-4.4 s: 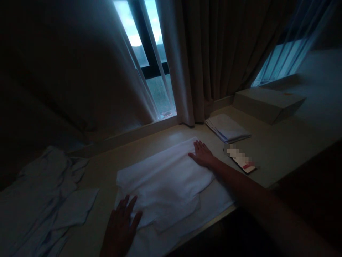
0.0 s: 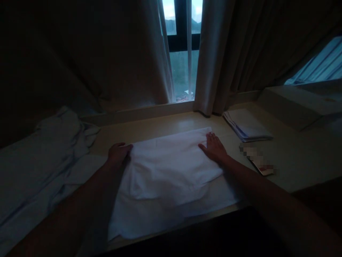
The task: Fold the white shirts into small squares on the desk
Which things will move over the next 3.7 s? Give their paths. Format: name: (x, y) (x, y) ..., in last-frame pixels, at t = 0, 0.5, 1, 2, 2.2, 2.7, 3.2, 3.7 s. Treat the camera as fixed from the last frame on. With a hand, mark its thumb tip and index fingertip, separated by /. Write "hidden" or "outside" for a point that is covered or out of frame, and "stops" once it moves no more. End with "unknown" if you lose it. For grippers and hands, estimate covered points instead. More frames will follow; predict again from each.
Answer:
white shirt: (172, 178) (176, 177) (176, 177) (176, 178) (176, 181) (179, 186) (178, 187) (175, 188)
left hand: (133, 147)/(126, 145) (118, 246)/(119, 224) (107, 245)/(113, 236) (113, 233)/(109, 223) (107, 238)/(105, 227) (110, 248)/(114, 233) (98, 248)/(105, 234) (111, 254)/(114, 221)
right hand: (200, 145)/(208, 135) (209, 143)/(213, 134) (242, 193)/(238, 182) (256, 194)/(254, 179) (258, 194)/(254, 179) (260, 195)/(255, 180) (261, 198)/(252, 181) (267, 217)/(247, 193)

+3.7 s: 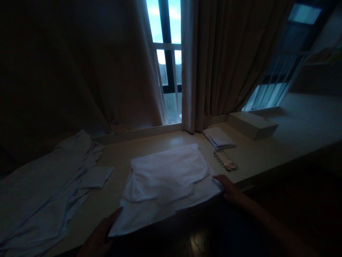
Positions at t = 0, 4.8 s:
left hand: (118, 232)/(121, 210) (128, 178)/(125, 184)
right hand: (227, 194)/(214, 179) (202, 156)/(203, 159)

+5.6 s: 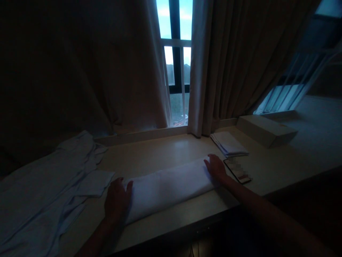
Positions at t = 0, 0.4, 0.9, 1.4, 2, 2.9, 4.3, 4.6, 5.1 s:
left hand: (133, 182)/(125, 179) (170, 199)/(168, 184) (149, 186)/(145, 176) (143, 186)/(139, 177) stops
right hand: (205, 162)/(207, 157) (176, 194)/(175, 179) (193, 172)/(193, 163) (199, 162)/(204, 156) (198, 163)/(204, 156) (151, 199)/(155, 182) (185, 175)/(188, 164) (149, 194)/(151, 179) (197, 165)/(197, 157)

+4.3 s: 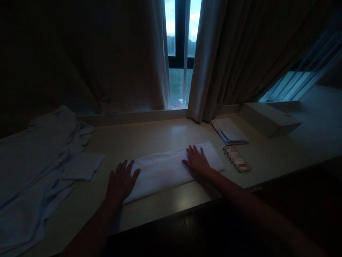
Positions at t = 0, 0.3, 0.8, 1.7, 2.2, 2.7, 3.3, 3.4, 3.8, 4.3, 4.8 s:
left hand: (138, 172)/(134, 162) (138, 173)/(133, 162) (138, 173)/(134, 161) (138, 172)/(133, 162) (145, 166)/(140, 156) (186, 175)/(179, 161) (136, 178)/(129, 168) stops
right hand: (183, 162)/(187, 150) (144, 180)/(146, 164) (196, 152)/(196, 144) (196, 153)/(196, 144) (196, 153)/(196, 144) (196, 152)/(196, 144) (196, 153)/(195, 145) (196, 153)/(196, 144) (145, 175)/(145, 161) (175, 163)/(174, 152) (200, 151)/(200, 143)

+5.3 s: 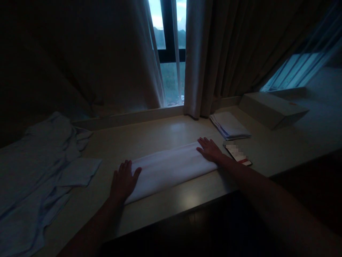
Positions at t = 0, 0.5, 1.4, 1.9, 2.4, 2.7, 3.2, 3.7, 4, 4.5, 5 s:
left hand: (139, 170)/(130, 162) (131, 211)/(120, 197) (123, 215)/(117, 200) (125, 215)/(117, 201) (124, 215)/(115, 200) (130, 217)/(128, 200) (131, 215)/(131, 197) (132, 215)/(132, 196) (139, 210)/(140, 192) (180, 179)/(179, 166) (195, 184)/(198, 171)
right hand: (198, 150)/(198, 141) (169, 164)/(167, 154) (104, 203)/(110, 186) (108, 185)/(115, 169) (102, 202)/(106, 185) (121, 204)/(125, 186) (145, 198)/(145, 180) (186, 180)/(182, 165) (192, 186)/(190, 169) (206, 184)/(206, 171) (222, 173)/(219, 165)

